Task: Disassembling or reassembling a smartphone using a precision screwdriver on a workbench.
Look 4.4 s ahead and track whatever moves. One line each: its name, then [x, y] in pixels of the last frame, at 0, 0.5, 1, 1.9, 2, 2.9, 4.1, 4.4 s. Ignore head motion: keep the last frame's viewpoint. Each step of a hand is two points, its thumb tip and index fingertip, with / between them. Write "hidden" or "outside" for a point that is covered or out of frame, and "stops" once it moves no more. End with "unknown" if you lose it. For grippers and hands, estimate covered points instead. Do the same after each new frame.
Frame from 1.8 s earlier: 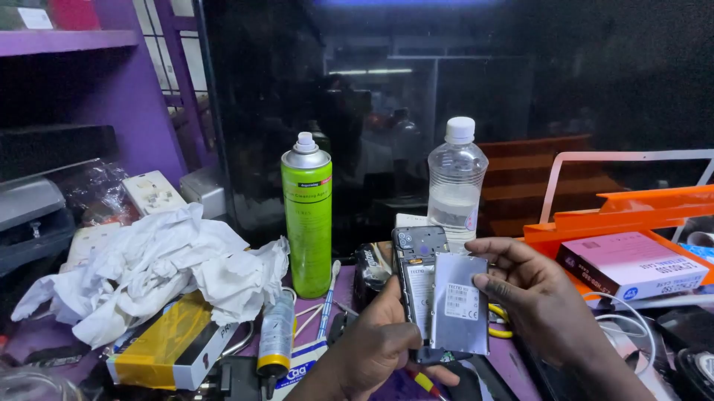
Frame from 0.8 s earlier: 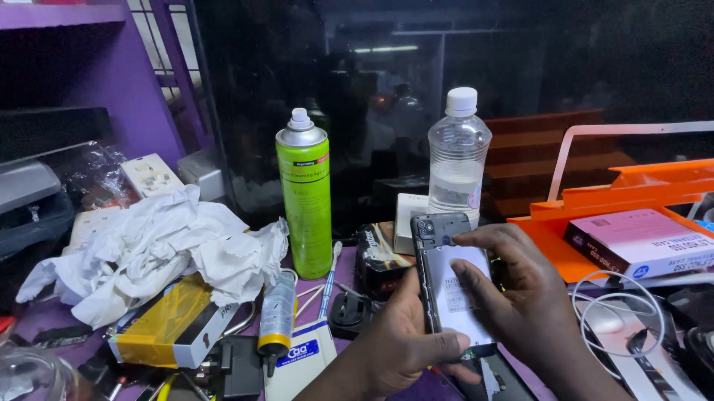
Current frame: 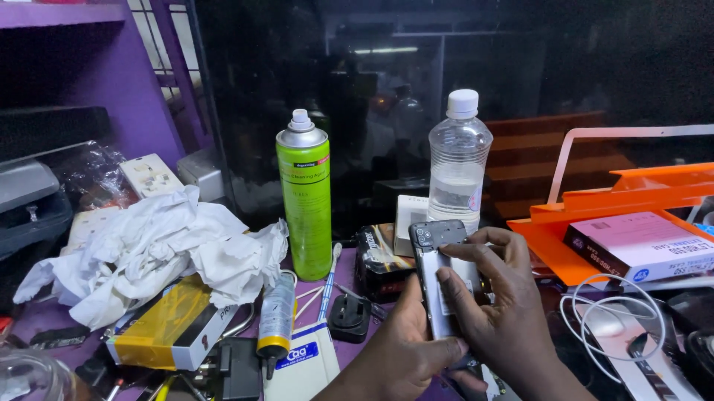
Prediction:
black smartphone with open back: [446, 294] [446, 295] [437, 290] [420, 277] [421, 277] [423, 273] [437, 283] [439, 286]
silver metal plate with label: [451, 299] [450, 308] [438, 300] [423, 278] [424, 278] [426, 280] [438, 295] [440, 298]
left hand: [470, 339]/[456, 261] [456, 304]/[452, 265] [436, 284]/[438, 258] [407, 262]/[424, 244] [408, 262]/[425, 245] [434, 297]/[427, 251] [448, 312]/[439, 256] [440, 287]/[444, 253]
right hand: [444, 274]/[441, 253] [451, 272]/[439, 260] [448, 282]/[441, 256] [438, 321]/[425, 255] [437, 322]/[424, 255] [443, 322]/[428, 254] [461, 271]/[459, 252] [465, 271]/[457, 256]

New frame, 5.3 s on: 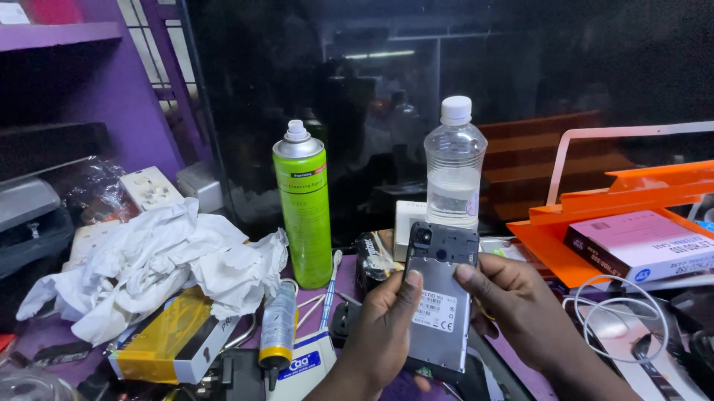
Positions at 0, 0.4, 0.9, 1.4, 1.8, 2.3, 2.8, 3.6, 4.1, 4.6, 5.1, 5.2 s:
black smartphone with open back: [437, 301] [435, 287] [427, 278] [420, 272] [405, 262] [372, 246] [368, 246] [367, 247] [368, 249] [371, 251] [384, 260] [385, 263]
silver metal plate with label: [436, 313] [434, 298] [428, 288] [420, 279] [406, 271] [376, 256] [371, 254] [370, 256] [371, 258] [374, 260] [387, 266] [388, 269]
red and yellow precision screwdriver: [427, 370] [427, 370] [427, 370] [427, 370] [427, 370] [399, 351] [480, 290] [486, 275] [481, 286] [491, 272] [508, 252] [502, 255]
left hand: [415, 272]/[443, 287] [414, 273]/[419, 314] [403, 266]/[418, 304] [416, 275]/[429, 281] [404, 266]/[439, 267] [378, 250]/[406, 245] [369, 245]/[401, 242] [371, 246]/[401, 248] [371, 248]/[404, 252] [374, 249]/[407, 254] [385, 252]/[413, 248] [385, 255]/[415, 251]
right hand: [457, 272]/[457, 297] [447, 286]/[441, 305] [444, 303]/[452, 329] [444, 316]/[449, 344] [441, 300]/[444, 349] [407, 369]/[421, 363] [472, 283]/[465, 281] [484, 276]/[490, 253] [475, 292]/[478, 271] [490, 272]/[498, 254] [519, 244]/[529, 227] [513, 245]/[519, 231]

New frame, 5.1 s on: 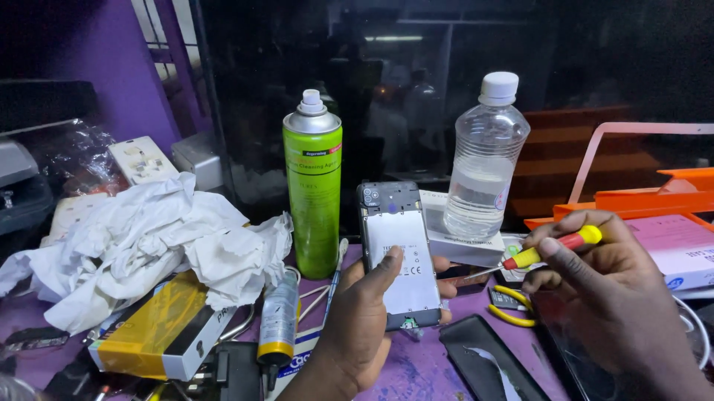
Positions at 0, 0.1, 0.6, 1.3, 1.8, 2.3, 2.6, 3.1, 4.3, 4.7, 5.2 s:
black smartphone with open back: [398, 255] [399, 258] [404, 265] [439, 291] [439, 291] [434, 288] [431, 285] [424, 280] [408, 260] [401, 251] [379, 238]
silver metal plate with label: [402, 262] [403, 265] [408, 272] [437, 303] [437, 302] [433, 298] [430, 295] [422, 291] [409, 265] [404, 259] [383, 247]
red and yellow precision screwdriver: [535, 254] [529, 256] [507, 265] [508, 260] [508, 262] [513, 262] [511, 263] [496, 267] [519, 261] [523, 265] [500, 282]
left hand: [402, 247]/[430, 243] [402, 249]/[432, 246] [409, 255]/[434, 254] [446, 287]/[452, 259] [441, 273]/[442, 278] [436, 278]/[439, 281] [433, 278]/[437, 283] [425, 276]/[428, 280] [431, 320]/[391, 204] [429, 313]/[363, 199] [410, 295]/[345, 204]
right hand: [546, 245]/[558, 228] [540, 245]/[547, 231] [518, 257]/[526, 245] [521, 243]/[531, 243] [519, 246]/[533, 245] [525, 251]/[544, 244] [518, 256]/[541, 249] [500, 260]/[513, 260] [527, 248]/[535, 248] [528, 255]/[540, 246] [502, 281]/[525, 263]

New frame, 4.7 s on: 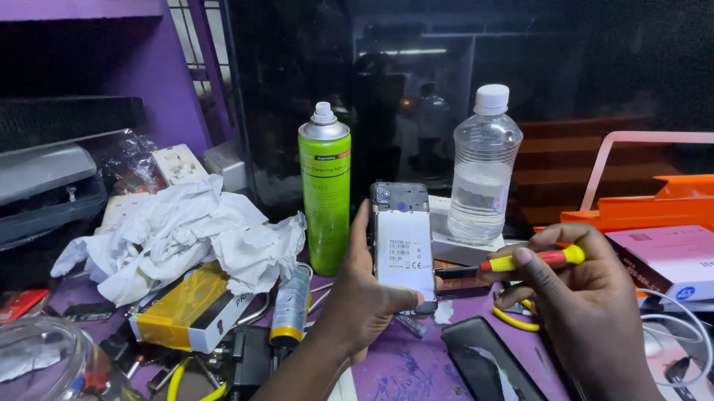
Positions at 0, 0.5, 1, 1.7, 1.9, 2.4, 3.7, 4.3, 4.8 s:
black smartphone with open back: [403, 247] [384, 236] [382, 235] [383, 237] [383, 236] [389, 238] [387, 243] [383, 240] [379, 240]
silver metal plate with label: [405, 255] [387, 245] [387, 244] [387, 246] [388, 247] [396, 248] [395, 251] [388, 251] [384, 250]
red and yellow precision screwdriver: [515, 262] [494, 277] [487, 282] [483, 283] [483, 284] [480, 286] [474, 298] [468, 293] [463, 294]
left hand: [425, 304]/[370, 200] [410, 289]/[354, 204] [410, 286]/[351, 205] [408, 290]/[352, 206] [405, 289]/[353, 207] [405, 290]/[358, 206] [411, 285]/[357, 213] [395, 286]/[355, 216] [391, 284]/[347, 214]
right hand: [523, 254]/[536, 246] [497, 278]/[519, 261] [482, 287]/[495, 269] [478, 288]/[494, 270] [477, 288]/[492, 271] [472, 293]/[487, 274] [463, 294]/[486, 312] [471, 286]/[475, 303] [471, 288]/[473, 307]

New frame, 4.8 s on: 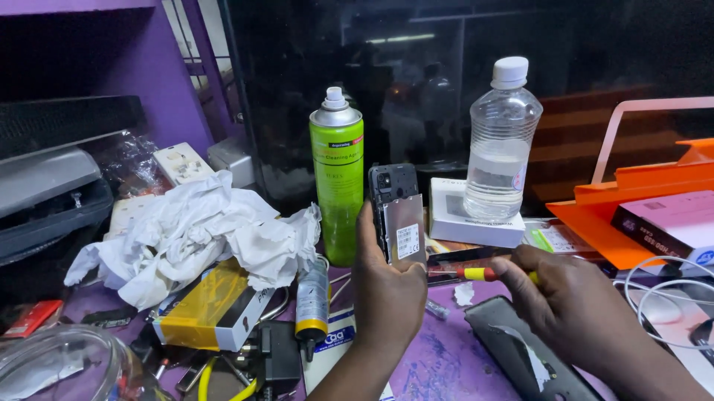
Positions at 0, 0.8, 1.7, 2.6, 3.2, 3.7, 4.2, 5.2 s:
black smartphone with open back: [398, 226] [394, 226] [398, 231] [416, 221] [431, 227] [437, 231] [439, 233] [492, 267]
silver metal plate with label: [404, 236] [400, 236] [404, 241] [420, 230] [438, 233] [443, 236] [444, 239] [490, 280]
red and yellow precision screwdriver: [486, 274] [481, 275] [482, 275] [570, 284] [540, 301] [538, 294] [532, 287] [560, 282]
left hand: [414, 270]/[363, 203] [415, 267]/[359, 206] [421, 270]/[362, 208] [453, 253]/[413, 197] [468, 256]/[433, 201] [439, 230]/[439, 202] [440, 234]/[440, 206] [479, 251]/[497, 263]
right hand: [495, 268]/[496, 286] [487, 273]/[487, 274] [482, 266]/[485, 283] [529, 240]/[517, 240] [488, 277]/[476, 289] [482, 273]/[493, 292] [483, 271]/[493, 290] [513, 244]/[524, 260]

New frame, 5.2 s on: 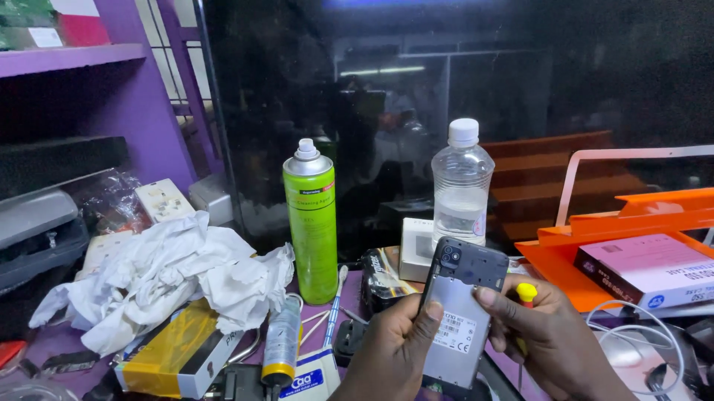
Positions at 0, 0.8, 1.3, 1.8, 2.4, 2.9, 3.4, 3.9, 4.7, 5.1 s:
black smartphone with open back: [457, 315] [478, 314] [471, 311] [463, 320] [394, 304] [363, 294] [368, 302] [379, 310] [421, 332] [419, 332]
silver metal plate with label: [455, 329] [476, 326] [473, 322] [463, 330] [397, 314] [369, 301] [373, 311] [383, 320] [424, 345] [422, 345]
red and yellow precision screwdriver: [523, 331] [537, 324] [529, 328] [515, 336] [540, 317] [511, 315] [483, 339] [485, 334] [474, 286] [475, 284]
left hand: [441, 302]/[461, 312] [457, 340]/[459, 366] [456, 332]/[458, 364] [448, 316]/[464, 303] [383, 265]/[436, 280] [373, 267]/[388, 268] [375, 270]/[402, 270] [389, 279]/[411, 286] [432, 308]/[441, 297] [429, 304]/[439, 291]
right hand: [479, 291]/[490, 308] [504, 279]/[499, 289] [487, 272]/[498, 297] [474, 289]/[475, 302] [522, 260]/[497, 282] [514, 320]/[517, 303] [474, 343]/[488, 330] [482, 335]/[492, 323] [486, 282]/[486, 267] [486, 282]/[489, 264]

